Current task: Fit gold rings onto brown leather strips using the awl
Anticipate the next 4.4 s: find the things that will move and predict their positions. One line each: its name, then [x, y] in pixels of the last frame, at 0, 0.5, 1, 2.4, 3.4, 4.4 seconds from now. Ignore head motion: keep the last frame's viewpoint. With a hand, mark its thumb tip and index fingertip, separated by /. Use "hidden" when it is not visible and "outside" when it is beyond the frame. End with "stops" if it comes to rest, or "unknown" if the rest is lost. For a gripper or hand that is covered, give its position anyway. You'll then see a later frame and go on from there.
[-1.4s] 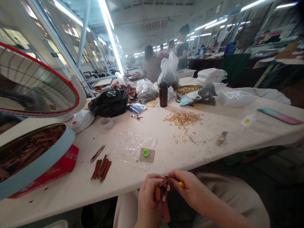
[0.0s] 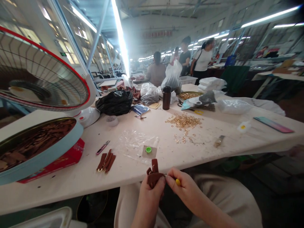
yellow-handled awl: [178, 182] [179, 189] [179, 162] [174, 161] [156, 139] [183, 142]
bunch of brown leather strips: [153, 173] [153, 178] [163, 169] [157, 164] [131, 160] [145, 162]
brown leather strip: [155, 179] [153, 177] [171, 159] [167, 154] [138, 152] [155, 151]
left hand: [165, 176]/[161, 182] [164, 181]/[161, 190] [169, 171]/[169, 171] [166, 163]/[164, 164] [138, 157]/[136, 165] [156, 161]/[152, 167]
right hand: [166, 178]/[170, 187] [164, 185]/[167, 193] [167, 163]/[168, 166] [163, 158]/[160, 164] [150, 134]/[151, 143] [185, 131]/[181, 144]

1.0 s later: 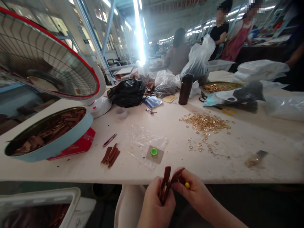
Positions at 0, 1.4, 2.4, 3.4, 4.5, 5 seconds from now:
yellow-handled awl: [187, 186] [180, 185] [162, 144] [196, 172] [188, 202] [173, 182]
bunch of brown leather strips: [164, 186] [157, 177] [131, 163] [142, 178] [159, 192] [112, 164]
brown leather strip: [177, 176] [171, 170] [140, 155] [156, 165] [180, 184] [122, 156]
left hand: [171, 190]/[171, 190] [169, 182]/[166, 179] [138, 161]/[136, 169] [154, 181]/[150, 184] [173, 201]/[170, 195] [120, 166]/[120, 165]
right hand: [169, 183]/[171, 185] [165, 178]/[161, 181] [155, 138]/[156, 147] [204, 155]/[193, 172] [172, 202]/[170, 208] [159, 171]/[158, 178]

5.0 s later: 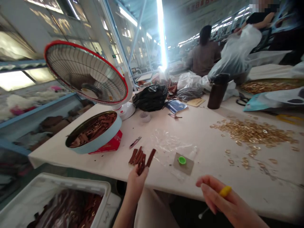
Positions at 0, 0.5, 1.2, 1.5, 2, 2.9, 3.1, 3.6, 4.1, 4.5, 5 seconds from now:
yellow-handled awl: [218, 199] [236, 216] outside outside [232, 158] [253, 217] outside outside outside [225, 211] [240, 222]
bunch of brown leather strips: [141, 165] [139, 174] [175, 214] [199, 210] [186, 176] [201, 198] [198, 192] [197, 203] [196, 209] [193, 205] [196, 203]
brown leather strip: hidden hidden [212, 205] [194, 197] [181, 174] [203, 191] [194, 206] [194, 208] [191, 196] [197, 186] [211, 192]
small gold ring: hidden hidden hidden hidden hidden [218, 194] [225, 209] [221, 220] hidden hidden hidden
left hand: [149, 168]/[149, 167] [142, 169]/[146, 165] [180, 195]/[187, 199] [222, 217]/[211, 216] [201, 180]/[194, 179] [220, 201]/[216, 201] [220, 204]/[211, 204] [218, 216]/outside [214, 216]/[207, 224] [209, 209]/[208, 205] [215, 214]/[210, 203]

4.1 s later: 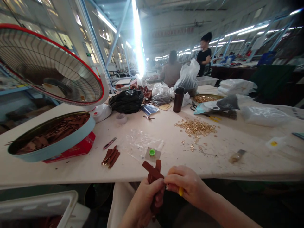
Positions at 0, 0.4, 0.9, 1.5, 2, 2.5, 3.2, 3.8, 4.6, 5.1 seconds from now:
yellow-handled awl: [181, 190] [174, 177] [179, 177] [180, 155] [160, 142] [169, 140] [188, 163] [175, 179] [158, 170] [159, 185]
bunch of brown leather strips: [155, 178] [155, 179] [157, 176] [144, 167] [134, 160] [139, 160] [148, 170] [154, 176] [102, 157] [130, 169]
brown leather strip: [153, 170] [159, 166] [166, 165] [153, 158] [141, 152] [146, 151] [160, 161] [167, 166] [108, 154] hidden
left hand: [165, 178]/[162, 186] [165, 179]/[165, 177] [167, 179]/[166, 174] [152, 166]/[149, 175] [141, 159]/[139, 166] [146, 158]/[146, 163] [159, 171]/[157, 174] [163, 178]/[163, 175] [107, 158]/[105, 161] [136, 163]/[136, 160]
right hand: [167, 184]/[165, 187] [164, 175]/[166, 176] [166, 173]/[167, 180] [177, 144]/[173, 155] [155, 136]/[155, 144] [169, 131]/[166, 140] [180, 152]/[178, 162] [162, 179]/[160, 182] [147, 166]/[152, 175] [145, 184]/[146, 190]

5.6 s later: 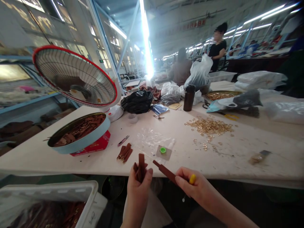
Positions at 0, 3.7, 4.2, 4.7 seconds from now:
bunch of brown leather strips: [140, 169] hidden hidden [164, 166]
brown leather strip: [166, 172] hidden [168, 169] [164, 164]

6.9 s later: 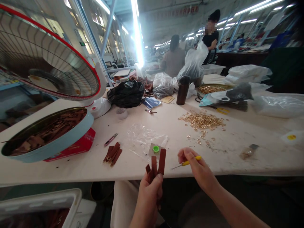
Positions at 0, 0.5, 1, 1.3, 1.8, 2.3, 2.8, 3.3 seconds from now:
yellow-handled awl: [187, 163] [166, 140] [166, 138] [180, 143] [192, 158] [182, 174] [178, 175] [157, 166]
bunch of brown leather strips: [152, 172] [137, 158] [139, 158] [144, 159] [147, 168] [154, 174] [155, 174] [131, 162]
brown leather strip: [162, 162] [145, 150] [145, 149] [152, 149] [158, 155] [167, 163] [169, 163] [141, 154]
left hand: [163, 172]/[160, 171] [146, 158]/[142, 164] [146, 157]/[145, 160] [153, 157]/[151, 160] [159, 168]/[156, 171] [168, 178]/[163, 172] [163, 176]/[162, 173] [133, 162]/[133, 162]
right hand: [185, 150]/[180, 160] [161, 133]/[161, 142] [165, 130]/[162, 139] [183, 129]/[177, 140] [198, 141]/[190, 158] [166, 166]/[167, 178] [163, 178]/[157, 178] [146, 162]/[147, 164]

